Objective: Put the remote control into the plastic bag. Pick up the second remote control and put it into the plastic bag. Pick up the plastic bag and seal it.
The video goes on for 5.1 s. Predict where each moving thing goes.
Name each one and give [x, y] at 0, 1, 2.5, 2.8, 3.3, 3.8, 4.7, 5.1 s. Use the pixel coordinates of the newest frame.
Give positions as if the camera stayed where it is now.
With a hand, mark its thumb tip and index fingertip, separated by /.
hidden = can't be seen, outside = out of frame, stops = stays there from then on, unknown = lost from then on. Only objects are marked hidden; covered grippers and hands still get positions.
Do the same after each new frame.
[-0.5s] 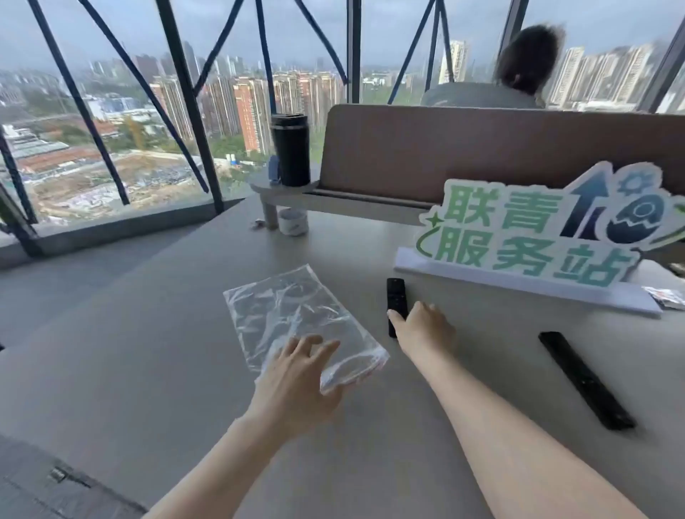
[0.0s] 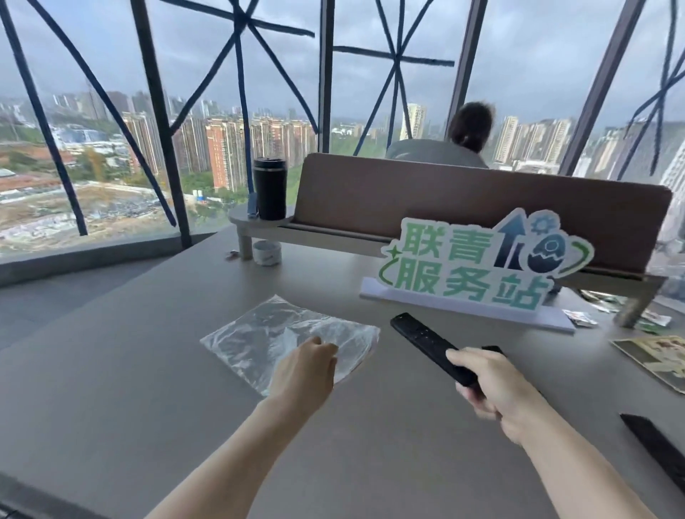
clear plastic zip bag: [289, 340] [421, 379] [451, 399] [450, 405] [452, 406] [559, 387] outside outside
black remote control: [433, 348] [447, 410] [447, 410] [447, 410] [442, 411] [504, 437] [590, 512] [590, 495]
black remote control: [506, 371] [530, 383] [464, 387] [464, 387] [468, 401] [535, 437] [624, 502] [622, 488]
long black remote control: [661, 454] [661, 454] [611, 478] [498, 417] [495, 429] [609, 483] outside outside
left hand: [333, 352]/[335, 353] [449, 372]/[455, 376] [502, 393]/[508, 406] [495, 403]/[498, 410] [442, 466]/[465, 433] [484, 251]/[484, 244] [610, 301]/[616, 308] [623, 301]/[634, 307]
right hand: [449, 358]/[464, 373] [539, 409]/[554, 419] [634, 485]/outside [569, 446]/[556, 447] [554, 414]/[539, 407] outside/[671, 268] [669, 310]/[658, 301] [641, 300]/[647, 311]

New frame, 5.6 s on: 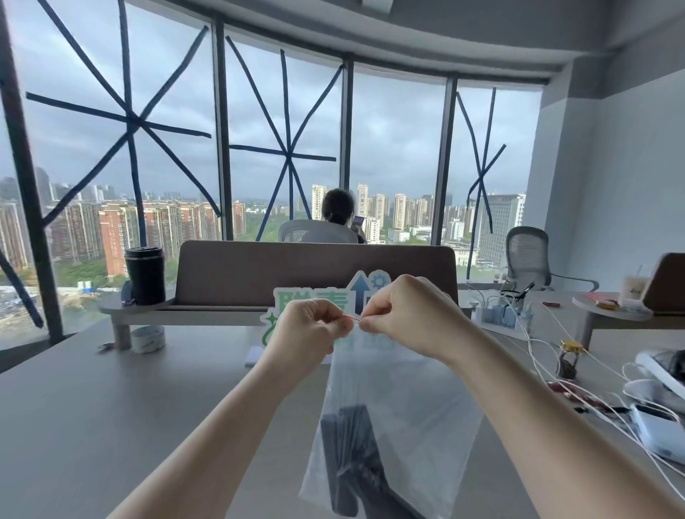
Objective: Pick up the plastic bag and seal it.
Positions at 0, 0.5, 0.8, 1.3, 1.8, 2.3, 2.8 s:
clear plastic zip bag: [387, 423] [383, 422] [380, 421] [364, 416] [328, 407] [291, 395] [199, 316]
black remote control: [336, 465] [334, 466] [331, 468] [315, 458] [278, 451] [242, 443] [173, 346]
black remote control: [361, 454] [361, 456] [359, 457] [344, 447] [308, 439] [272, 428] [192, 337]
long black remote control: [382, 499] [383, 502] [377, 499] [366, 491] [329, 483] [296, 468] [214, 356]
left hand: [353, 321]/[350, 331] [348, 320]/[346, 330] [347, 318]/[345, 328] [316, 311]/[317, 319] [272, 310]/[273, 317] [224, 302]/[223, 310] [136, 282]/[142, 271]
right hand: [358, 318]/[360, 324] [356, 321]/[360, 333] [356, 319]/[363, 332] [385, 322]/[391, 336] [403, 331]/[402, 343] [359, 311]/[374, 328] [241, 264]/[245, 275]

